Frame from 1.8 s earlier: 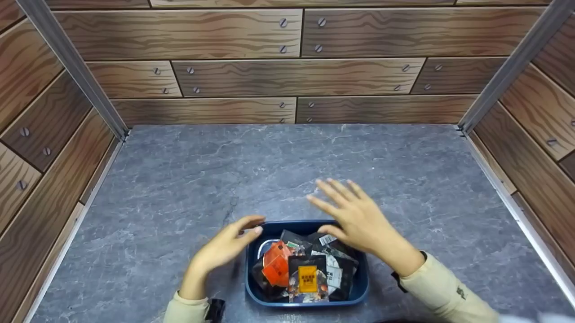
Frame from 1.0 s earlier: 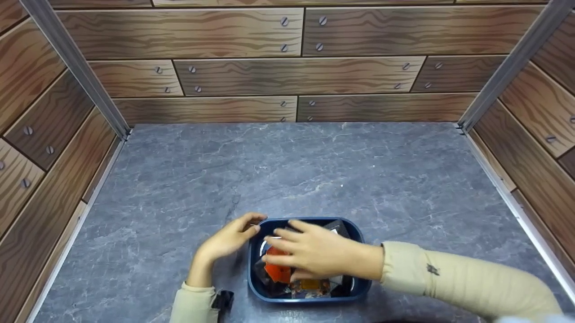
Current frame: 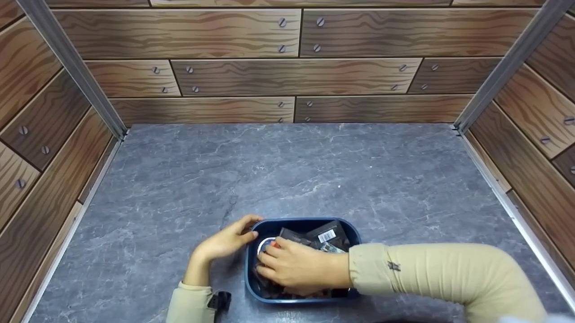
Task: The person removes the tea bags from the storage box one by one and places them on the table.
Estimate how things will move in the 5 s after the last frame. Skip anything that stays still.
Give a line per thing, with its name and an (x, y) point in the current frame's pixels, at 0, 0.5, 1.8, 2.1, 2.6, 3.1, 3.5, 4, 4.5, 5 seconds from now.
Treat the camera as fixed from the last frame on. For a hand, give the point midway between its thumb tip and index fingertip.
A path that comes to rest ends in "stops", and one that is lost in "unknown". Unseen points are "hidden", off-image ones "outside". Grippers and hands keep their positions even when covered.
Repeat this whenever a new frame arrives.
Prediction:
red and black tea bag: (271, 260) (272, 254) (289, 207) (294, 181) (293, 168) (288, 164) stops
right hand: (278, 277) (281, 275) (301, 211) (303, 189) (303, 175) (299, 171) (295, 173) (298, 175) (297, 192) (288, 237)

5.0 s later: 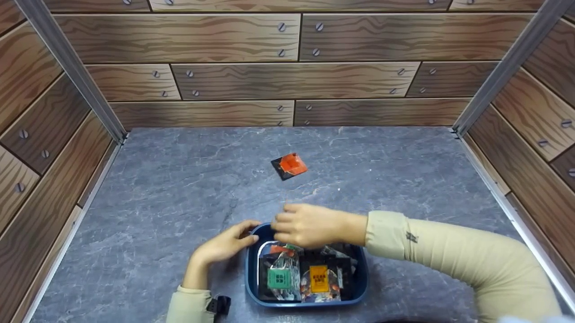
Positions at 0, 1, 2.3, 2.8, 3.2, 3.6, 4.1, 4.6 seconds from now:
green-label tea bag: (279, 278) hidden hidden (287, 243) (296, 197) (314, 168) (316, 164) (317, 161)
right hand: (288, 240) (282, 293) (287, 269) (289, 239) (304, 192) (321, 162) (328, 160) (330, 158)

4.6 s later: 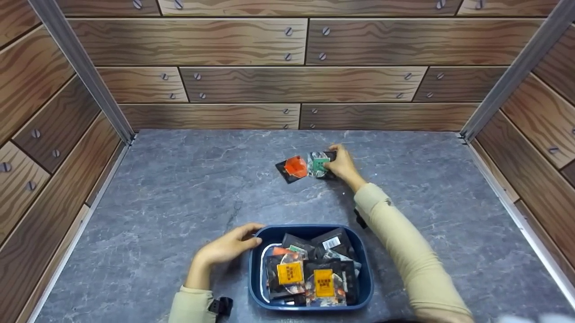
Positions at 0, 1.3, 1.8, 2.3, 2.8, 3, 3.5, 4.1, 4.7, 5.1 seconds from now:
orange-label tea bag: (326, 284) (326, 284) (326, 284) (326, 284) (326, 284) (326, 284) (325, 292) (322, 286) (312, 255) (317, 219)
right hand: (335, 162) (330, 162) (305, 203) (296, 247) (302, 275) (306, 281) (316, 279) (322, 270) (322, 248) (333, 214)

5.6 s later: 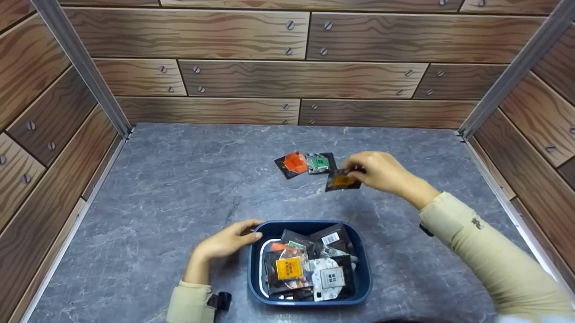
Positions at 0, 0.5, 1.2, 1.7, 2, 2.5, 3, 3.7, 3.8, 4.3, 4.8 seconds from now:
orange-label tea bag: (343, 180) (354, 163) stops
orange-label tea bag: (288, 268) (288, 268) (288, 268) (288, 268) (288, 268) (288, 268) (288, 268) (288, 268) (288, 268) (288, 268) (286, 280)
right hand: (353, 177) (362, 162) (358, 160) (355, 162) (355, 159) (346, 157) (319, 192) (295, 260) (292, 267) (286, 273) (280, 276)

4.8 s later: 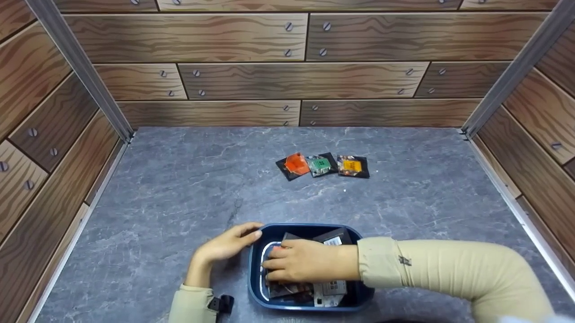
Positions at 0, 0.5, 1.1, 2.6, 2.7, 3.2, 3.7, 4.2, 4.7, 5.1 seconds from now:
orange-label tea bag: (287, 284) (286, 286) (302, 280) (362, 173) (367, 169) (384, 157) (387, 159) (384, 167) stops
right hand: (282, 279) (282, 279) (300, 275) (369, 167) (375, 163) (398, 152) (405, 160) (400, 169) (400, 171) (395, 164)

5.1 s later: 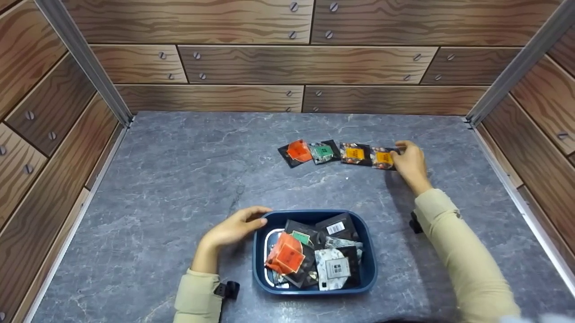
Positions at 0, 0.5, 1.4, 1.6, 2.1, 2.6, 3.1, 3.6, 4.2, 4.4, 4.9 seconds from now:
red and black tea bag: (288, 257) (288, 257) (288, 257) (288, 257) (284, 263) (284, 263) (288, 260) (307, 230) (334, 200) (346, 186) (383, 161)
right hand: (398, 153) (368, 163) (306, 239) (299, 252) (291, 264) (292, 256) (295, 259) (313, 231) (339, 200) (352, 185) (392, 161)

